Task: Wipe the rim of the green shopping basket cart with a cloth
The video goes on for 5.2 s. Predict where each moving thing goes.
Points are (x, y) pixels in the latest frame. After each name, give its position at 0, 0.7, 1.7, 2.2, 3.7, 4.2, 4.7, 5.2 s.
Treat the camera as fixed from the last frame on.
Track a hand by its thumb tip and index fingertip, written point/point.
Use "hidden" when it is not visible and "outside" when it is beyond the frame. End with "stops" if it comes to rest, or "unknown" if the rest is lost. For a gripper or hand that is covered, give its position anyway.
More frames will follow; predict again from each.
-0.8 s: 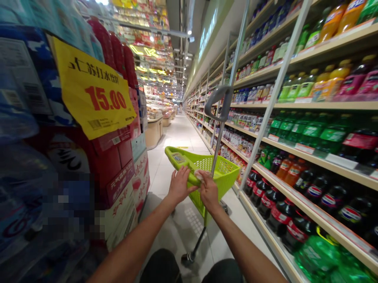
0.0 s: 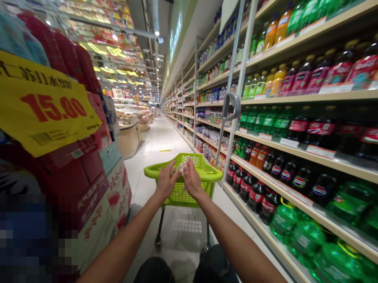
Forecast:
green shopping basket cart: (184, 181) (180, 182) (186, 191) (193, 192) (190, 188) (192, 190) (191, 190) (187, 190)
small white cloth: (182, 168) (199, 168) (193, 176) (180, 175) (181, 175) (191, 174) (195, 174) (203, 174)
left hand: (178, 175)/(181, 165) (196, 176)/(199, 171) (187, 181)/(189, 176) (181, 182)/(183, 176) (178, 181)/(182, 175) (187, 182)/(192, 176) (189, 181)/(193, 175) (198, 181)/(202, 177)
right hand: (185, 169)/(187, 158) (204, 168)/(204, 160) (208, 176)/(211, 164) (216, 177)/(214, 167) (204, 177)/(202, 168) (207, 180)/(205, 170) (204, 181)/(203, 171) (209, 182)/(208, 169)

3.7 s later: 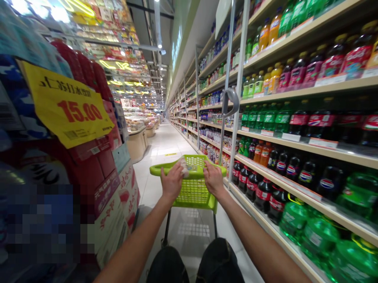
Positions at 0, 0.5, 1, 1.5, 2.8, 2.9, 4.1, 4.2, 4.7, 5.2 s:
small white cloth: (184, 168) (193, 167) (196, 167) (204, 167) (161, 165) (180, 171) (183, 170) (198, 172) (204, 169) (216, 169)
left hand: (180, 174)/(184, 168) (189, 173)/(193, 168) (190, 173)/(195, 168) (199, 173)/(203, 169) (162, 173)/(166, 168) (172, 174)/(177, 169) (172, 171)/(172, 166) (172, 173)/(172, 168) (172, 174)/(172, 169) (166, 177)/(166, 171)
right hand: (205, 169)/(203, 162) (207, 171)/(205, 163) (205, 172)/(203, 164) (209, 173)/(208, 162) (209, 176)/(206, 166) (208, 176)/(206, 166) (187, 177)/(181, 172) (203, 176)/(197, 170) (203, 175)/(202, 168) (212, 173)/(210, 167)

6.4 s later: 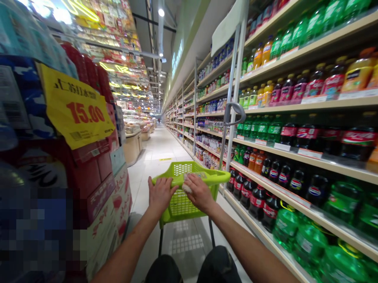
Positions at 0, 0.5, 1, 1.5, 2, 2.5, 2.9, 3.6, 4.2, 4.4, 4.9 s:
green shopping basket cart: (186, 189) (187, 185) (186, 186) (183, 188) (185, 194) (188, 193) (191, 197) (190, 195) (190, 192) stops
small white cloth: (187, 186) (188, 181) (189, 184) (201, 185) (203, 185) (204, 188) (220, 192) (225, 187) (216, 211) (212, 215) (209, 230)
left hand: (176, 183)/(172, 180) (185, 187)/(179, 184) (185, 189)/(180, 177) (197, 196)/(192, 184) (192, 202)/(192, 186) (195, 206)/(195, 187) (193, 210)/(190, 191) (190, 210)/(192, 190) (211, 214)/(211, 210) (216, 216)/(216, 213) (211, 218)/(215, 220)
right hand: (192, 189)/(188, 179) (192, 183)/(189, 175) (191, 186)/(188, 178) (204, 189)/(199, 181) (200, 194)/(194, 189) (206, 194)/(200, 190) (221, 200)/(215, 194) (226, 194)/(220, 188) (221, 212)/(218, 203) (217, 211)/(213, 206) (211, 235)/(206, 217)

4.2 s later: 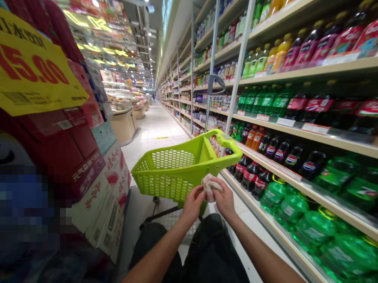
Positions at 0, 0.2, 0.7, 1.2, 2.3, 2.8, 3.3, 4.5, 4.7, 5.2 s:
small white cloth: (210, 186) (204, 190) (202, 203) (208, 182) (207, 194) (232, 161) (233, 156) (200, 169) (193, 173) (180, 183)
left hand: (204, 190)/(204, 185) (208, 192)/(209, 188) (204, 193)/(208, 195) (177, 184)/(180, 167) (212, 187)/(206, 185) (196, 174)/(195, 168) (180, 186)/(182, 168) (172, 184)/(171, 167) (168, 186)/(168, 169) (161, 187)/(162, 170)
right hand: (214, 187)/(211, 179) (211, 186)/(206, 182) (203, 207)/(198, 192) (214, 187)/(206, 183) (209, 200)/(212, 184) (234, 170)/(227, 161) (232, 169)/(225, 163) (203, 178)/(197, 176) (198, 183)/(193, 182) (179, 188)/(175, 188)

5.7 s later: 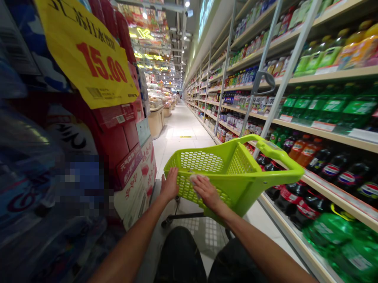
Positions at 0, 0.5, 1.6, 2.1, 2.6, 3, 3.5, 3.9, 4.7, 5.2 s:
green shopping basket cart: (220, 176) (221, 176) (222, 173) (221, 170) (223, 167) (223, 168) (222, 170) (222, 168) (224, 170) (226, 172)
small white cloth: (194, 179) (173, 173) (200, 171) (203, 169) (238, 167) (238, 169) (208, 169) (204, 169) (205, 171) (211, 171)
left hand: (175, 186)/(179, 170) (160, 185)/(163, 168) (191, 175)/(196, 169) (202, 173)/(207, 165) (238, 172)/(242, 163) (232, 173)/(237, 165) (206, 175)/(213, 166) (198, 175)/(205, 166) (197, 175)/(204, 169) (200, 176)/(208, 169)
right hand: (197, 192)/(192, 189) (171, 187)/(169, 186) (232, 172)/(232, 169) (265, 166)/(262, 163) (276, 167)/(275, 155) (274, 170)/(270, 160) (245, 170)/(242, 168) (234, 171)/(230, 169) (236, 173)/(234, 171) (239, 174)/(236, 171)

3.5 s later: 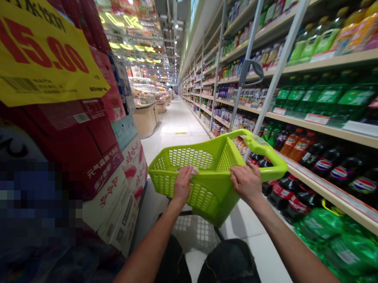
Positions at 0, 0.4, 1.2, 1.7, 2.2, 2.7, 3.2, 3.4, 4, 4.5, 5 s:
green shopping basket cart: (206, 173) (206, 170) (209, 173) (211, 174) (212, 174) (212, 174) (212, 175) (214, 174) stops
small white cloth: (193, 171) (189, 171) (191, 173) (197, 172) (193, 173) (194, 173) (191, 174) (164, 169) (163, 173) (163, 173) (190, 166)
left hand: (191, 178)/(199, 167) (182, 177)/(190, 167) (182, 178)/(189, 171) (185, 179)/(194, 171) (183, 180)/(191, 172) (182, 179)/(190, 170) (184, 180)/(192, 171) (165, 178)/(171, 167) (162, 180)/(168, 169) (163, 180)/(166, 168) (183, 170)/(189, 166)
right hand: (231, 171)/(229, 169) (220, 173)/(217, 171) (223, 175)/(221, 172) (225, 176)/(223, 173) (226, 177)/(224, 173) (226, 177)/(224, 173) (226, 177)/(224, 173) (227, 177)/(225, 173) (227, 176)/(226, 173) (228, 177)/(225, 173) (192, 177)/(186, 170)

